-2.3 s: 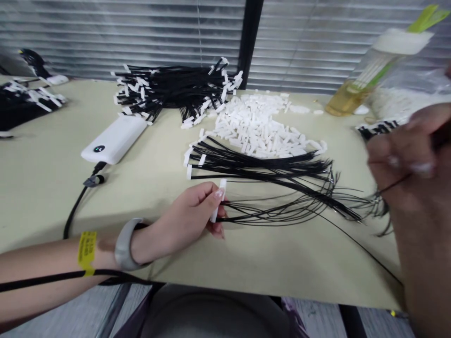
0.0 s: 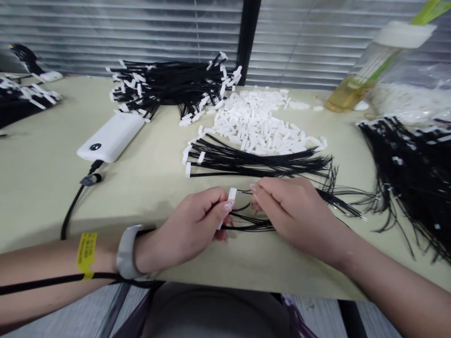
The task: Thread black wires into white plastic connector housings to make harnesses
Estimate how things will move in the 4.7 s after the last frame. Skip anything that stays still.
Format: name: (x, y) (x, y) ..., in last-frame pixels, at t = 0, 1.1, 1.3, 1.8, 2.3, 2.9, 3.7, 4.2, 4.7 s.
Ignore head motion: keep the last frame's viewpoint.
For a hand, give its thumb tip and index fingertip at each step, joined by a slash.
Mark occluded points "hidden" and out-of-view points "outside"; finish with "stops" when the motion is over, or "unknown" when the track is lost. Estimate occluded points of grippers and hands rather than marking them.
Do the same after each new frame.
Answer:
white connector housing with black wires: (229, 203) (218, 197) (215, 193) (220, 198) (224, 200) (225, 201) (226, 200) (220, 198) (219, 196)
left hand: (234, 202)/(229, 220) (223, 188)/(223, 203) (220, 184)/(223, 199) (224, 191)/(224, 208) (229, 196)/(225, 213) (230, 197)/(227, 213) (231, 196)/(229, 212) (226, 190)/(225, 207) (224, 189)/(227, 204)
right hand: (253, 190)/(269, 210) (293, 151)/(297, 143) (313, 156)/(344, 176) (248, 208)/(256, 221) (246, 210)/(250, 219) (244, 212)/(243, 218) (247, 210)/(250, 219) (413, 116)/(389, 97) (375, 132)/(391, 86)

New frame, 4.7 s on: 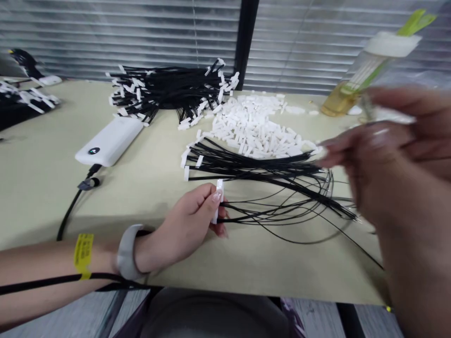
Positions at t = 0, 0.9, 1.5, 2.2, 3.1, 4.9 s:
white connector housing with black wires: (218, 200) (224, 204) (224, 204) (226, 206) (211, 193) (217, 199)
left hand: (223, 192)/(225, 207) (228, 198)/(226, 216) (228, 199)/(226, 217) (231, 207)/(230, 223) (217, 184)/(219, 196) (222, 190)/(225, 205)
right hand: (365, 138)/(378, 96) (254, 191)/(248, 195) (257, 192)/(252, 196) (251, 199)/(251, 205) (280, 208)/(285, 212) unknown

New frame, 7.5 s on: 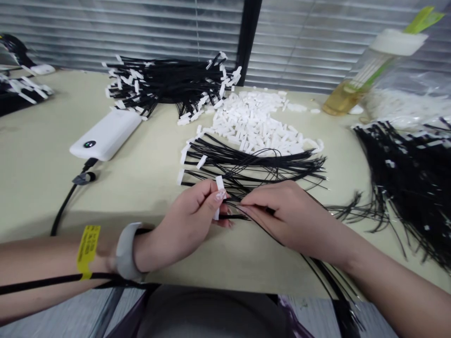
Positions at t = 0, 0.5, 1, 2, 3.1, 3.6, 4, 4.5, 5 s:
white connector housing with black wires: (220, 196) (217, 194) (219, 196) (222, 198) (220, 196) (217, 195) (219, 196) (228, 200) (229, 203)
left hand: (226, 191)/(227, 204) (224, 187)/(226, 202) (225, 187)/(227, 203) (228, 193)/(228, 209) (225, 188)/(227, 204) (224, 188)/(225, 203) (226, 190)/(226, 205) (229, 201)/(229, 217) (231, 205)/(229, 221)

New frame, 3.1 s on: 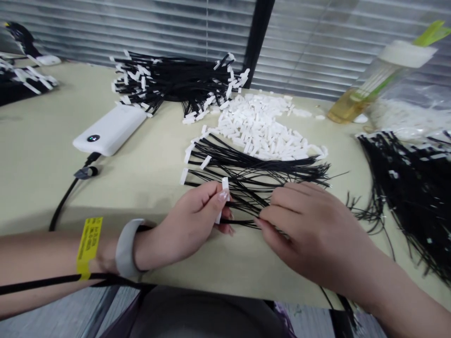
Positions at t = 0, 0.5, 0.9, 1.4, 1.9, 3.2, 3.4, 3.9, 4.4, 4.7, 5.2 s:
white connector housing with black wires: (224, 198) (222, 197) (224, 198) (233, 203) (233, 206) (234, 209) (235, 208) (232, 205) (232, 205) (230, 196) (222, 190)
left hand: (230, 191)/(231, 207) (230, 190)/(230, 205) (232, 192)/(230, 208) (234, 204)/(233, 220) (235, 208)/(233, 224) (235, 210)/(230, 229) (234, 210)/(228, 228) (233, 207)/(229, 224) (233, 207)/(234, 223) (229, 197)/(225, 213) (220, 189)/(218, 207)

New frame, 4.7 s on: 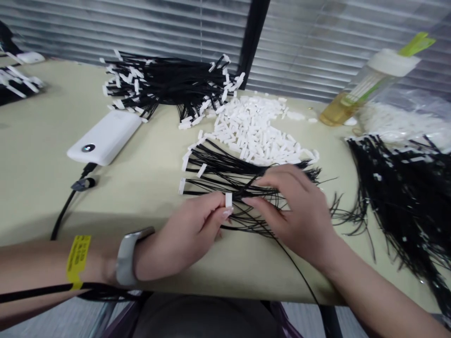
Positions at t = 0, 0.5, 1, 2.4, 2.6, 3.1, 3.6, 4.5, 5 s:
white connector housing with black wires: (228, 206) (220, 199) (227, 206) (218, 196) (217, 197) (221, 199) (223, 200) (220, 197) (221, 197)
left hand: (227, 207)/(223, 223) (219, 200)/(217, 217) (222, 208)/(221, 225) (220, 190)/(222, 204) (220, 189)/(222, 205) (223, 193)/(223, 210) (225, 196)/(222, 214) (223, 191)/(221, 209) (225, 193)/(221, 211)
right hand: (254, 202)/(257, 199) (242, 214)/(244, 223) (237, 223)/(240, 237) unknown

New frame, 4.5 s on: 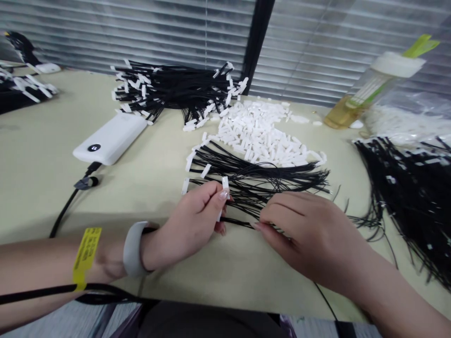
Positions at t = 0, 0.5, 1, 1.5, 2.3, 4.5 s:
right hand: (262, 224)/(266, 230) (255, 232)/(255, 233) (273, 222)/(266, 231) (257, 225)/(246, 233) (253, 224)/(255, 232) (378, 172)/(352, 161)

